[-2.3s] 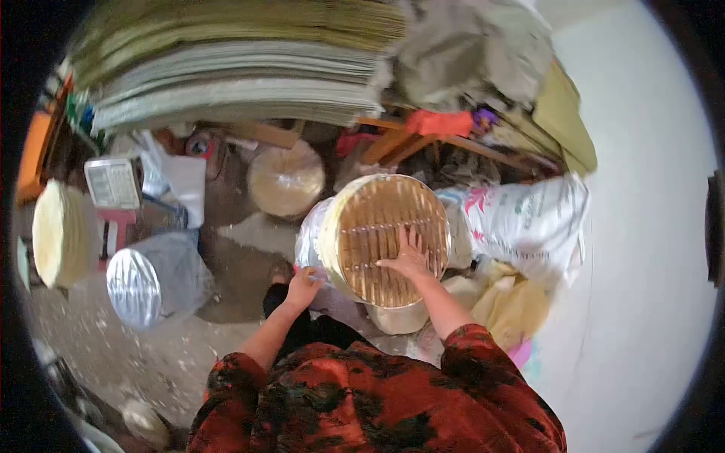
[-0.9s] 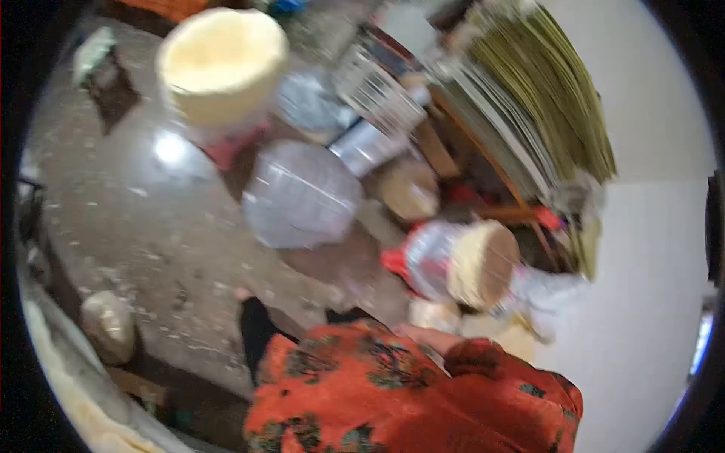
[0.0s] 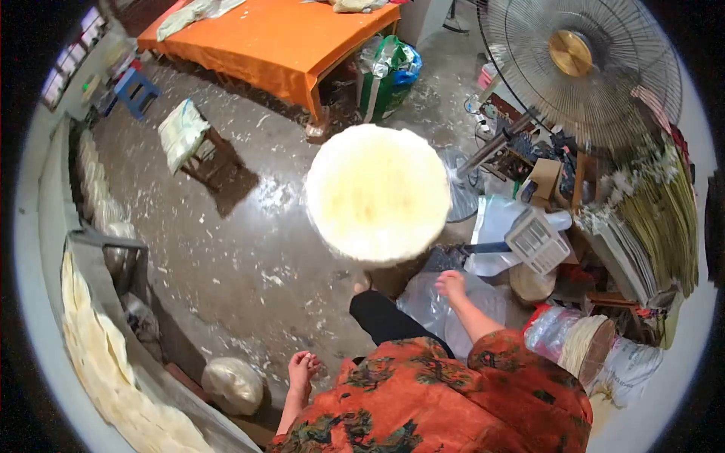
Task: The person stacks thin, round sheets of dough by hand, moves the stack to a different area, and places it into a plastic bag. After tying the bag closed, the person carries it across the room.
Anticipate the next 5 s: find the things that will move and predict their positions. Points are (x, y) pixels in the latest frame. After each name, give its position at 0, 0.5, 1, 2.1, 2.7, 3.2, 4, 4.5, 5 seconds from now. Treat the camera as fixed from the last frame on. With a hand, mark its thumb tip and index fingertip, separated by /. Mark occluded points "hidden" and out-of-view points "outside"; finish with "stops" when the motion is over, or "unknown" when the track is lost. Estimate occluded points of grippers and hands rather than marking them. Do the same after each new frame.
large clear plastic bag: (334, 204) (314, 194) (348, 198) (371, 192) (364, 197) (358, 206) (355, 212) (358, 201) (355, 197)
left hand: (308, 354)/(307, 352) (302, 177)/(301, 178) (326, 151)/(327, 152) (336, 132)/(342, 124) (328, 148)/(331, 140) (317, 170)/(321, 169) unknown
right hand: (443, 277)/(443, 273) (360, 168)/(366, 140) (355, 170)/(362, 150) (414, 146)/(413, 147) (414, 150)/(419, 148) (439, 202)/(440, 204) (416, 245)/(420, 245) (428, 271)/(432, 265) (443, 207)/(441, 206)

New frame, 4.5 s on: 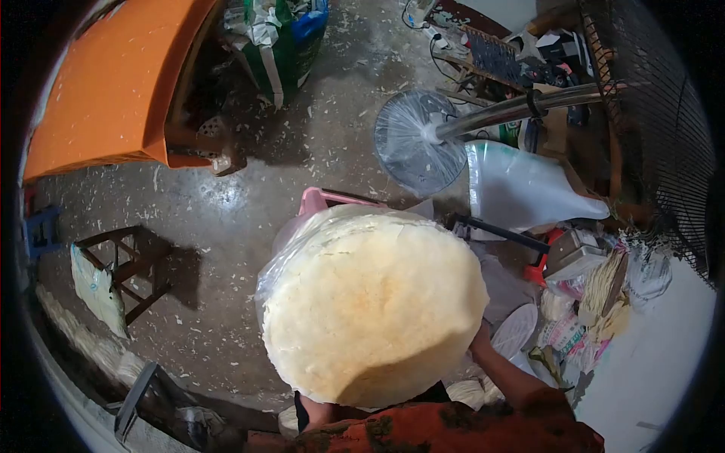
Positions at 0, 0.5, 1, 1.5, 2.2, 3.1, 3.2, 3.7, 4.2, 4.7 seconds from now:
large clear plastic bag: (323, 229) (319, 233) (344, 221) (359, 215) (381, 232) (418, 252) (430, 261) (382, 289) (385, 333) (403, 371)
left hand: (303, 373)/(307, 363) (263, 334)/(260, 314) (285, 255)/(286, 225) (318, 232)/(308, 218) (432, 287)/(432, 245) (447, 292)/(463, 254) (446, 293)/(461, 257) (251, 309)/(247, 309) (238, 335)/(234, 328) (246, 397)/(238, 380)
right hand: (458, 329)/(459, 315) (459, 255)/(453, 246) (440, 228)/(441, 219) (416, 206)/(413, 199) (460, 232)/(459, 226) (479, 308)/(477, 302) (487, 318)/(487, 314) (447, 387)/(450, 382) (463, 395)/(462, 397) (472, 400)/(470, 397)

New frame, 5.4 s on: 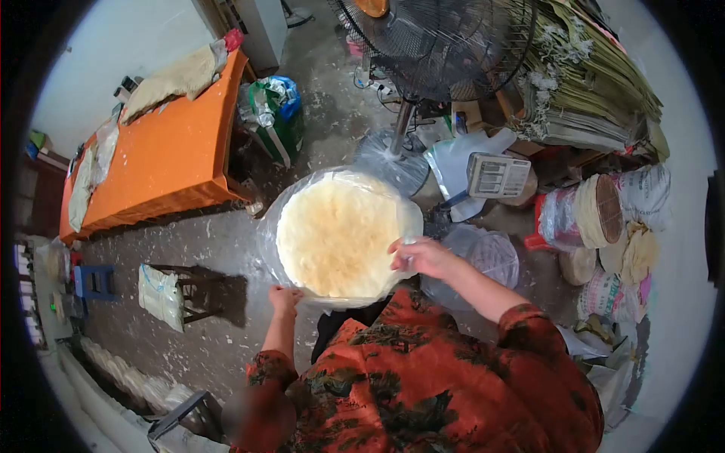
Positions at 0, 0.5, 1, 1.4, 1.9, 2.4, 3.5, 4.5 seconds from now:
stack of pale round dough sheets: (342, 237) (342, 237) (342, 237) (342, 237) (342, 237) (342, 237) (367, 276) (497, 339)
large clear plastic bag: (340, 237) (329, 235) (316, 230) (311, 223) (313, 220) (305, 222) (349, 282) (515, 352)
left hand: (283, 292)/(281, 287) (271, 239)/(259, 226) (326, 261)/(326, 246) (317, 269)/(322, 257) (353, 209)/(339, 189) (345, 205)/(338, 189) (292, 275)/(313, 274) (443, 308)/(454, 310)
right hand: (402, 249)/(392, 252) (398, 233)/(380, 254) (320, 223)/(320, 232) (318, 216)/(314, 218) (318, 243)/(318, 251) (316, 243)/(314, 252) (375, 323)/(388, 355) (557, 423)/(557, 431)

